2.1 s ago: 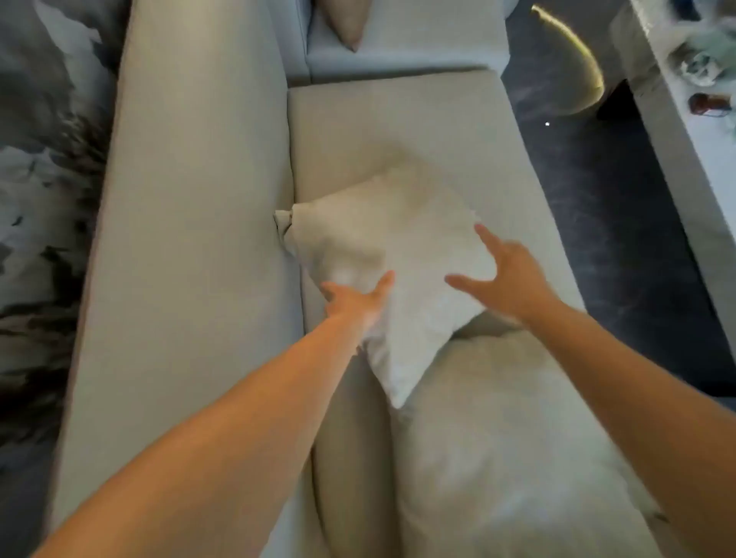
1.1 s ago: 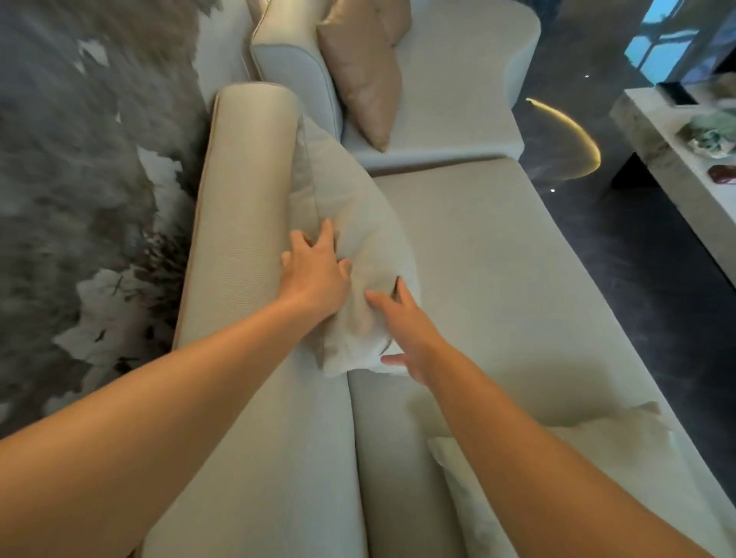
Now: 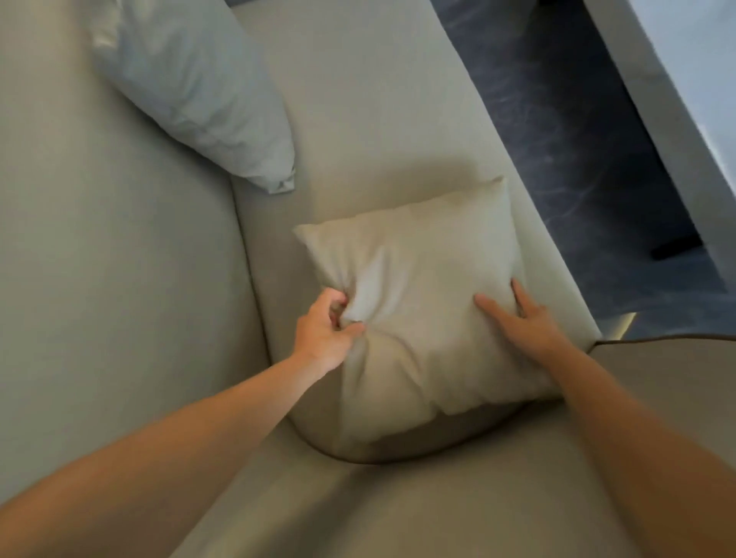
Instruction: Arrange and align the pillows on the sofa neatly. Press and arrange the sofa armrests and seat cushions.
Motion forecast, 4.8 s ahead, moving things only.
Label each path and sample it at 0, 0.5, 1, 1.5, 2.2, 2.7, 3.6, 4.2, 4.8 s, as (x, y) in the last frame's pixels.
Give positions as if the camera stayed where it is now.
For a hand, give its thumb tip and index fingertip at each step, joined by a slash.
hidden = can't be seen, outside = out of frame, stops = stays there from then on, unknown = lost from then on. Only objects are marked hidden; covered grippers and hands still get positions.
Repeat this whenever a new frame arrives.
cream square pillow: (425, 311) (200, 311) (143, 360) stops
left hand: (366, 327)/(349, 307) (164, 295)/(161, 278) (76, 495)/(121, 438) outside outside outside outside outside outside/(239, 525)
right hand: (477, 294)/(512, 280) (229, 287)/(244, 288) (111, 421)/(178, 386) outside outside outside outside outside outside/(390, 493)

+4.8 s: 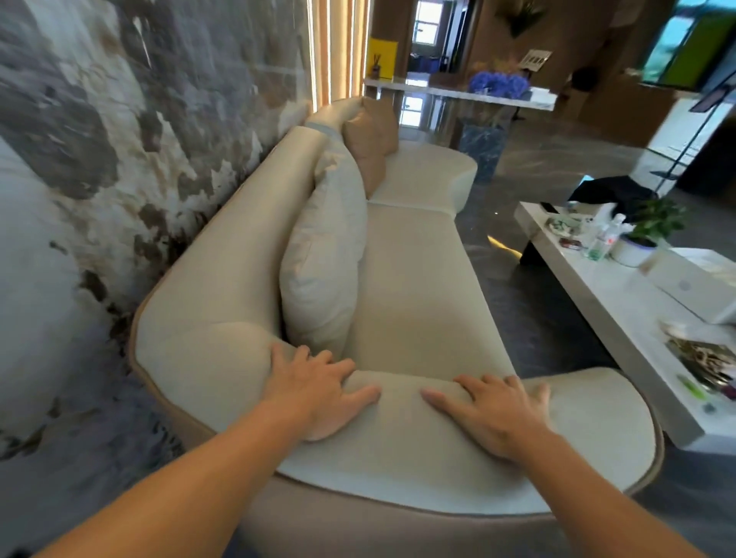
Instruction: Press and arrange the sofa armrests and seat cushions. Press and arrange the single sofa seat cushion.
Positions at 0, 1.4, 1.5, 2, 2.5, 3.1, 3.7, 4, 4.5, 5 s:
left hand: (378, 385)/(353, 375) (371, 405)/(329, 410) (374, 413)/(331, 414) (387, 456)/(351, 419) (388, 405)/(357, 379) (400, 453)/(355, 399) (407, 425)/(358, 384) (464, 512)/(419, 486) unknown
right hand: (431, 385)/(449, 375) (394, 481)/(407, 424) (406, 487)/(421, 419) (369, 485)/(399, 433) (407, 422)/(422, 377) (455, 543)/(479, 453) (470, 554)/(474, 435) outside unknown

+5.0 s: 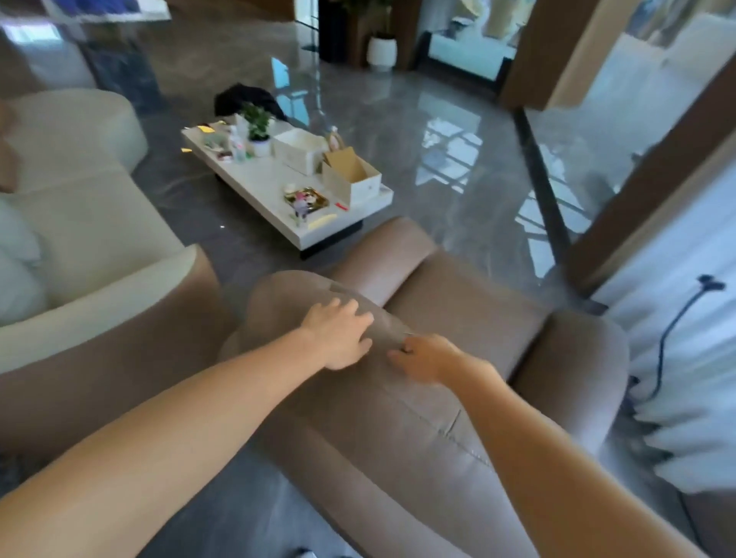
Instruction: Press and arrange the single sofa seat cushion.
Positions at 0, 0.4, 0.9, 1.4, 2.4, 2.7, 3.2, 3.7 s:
brown leather armchair: (431, 385) (434, 378) (504, 401) (543, 411) (685, 430) (716, 438) outside outside
left hand: (369, 337)/(361, 327) (401, 375)/(399, 351) (443, 396)/(429, 370) (530, 431)/(499, 407) outside/(676, 433) outside/(709, 443) outside/(729, 420) outside/(721, 438)
right hand: (388, 354)/(403, 353) (418, 384)/(427, 369) (468, 411)/(463, 388) (564, 439)/(541, 408) (713, 422)/(688, 408) outside/(716, 404) outside/(718, 392) outside/(735, 386)

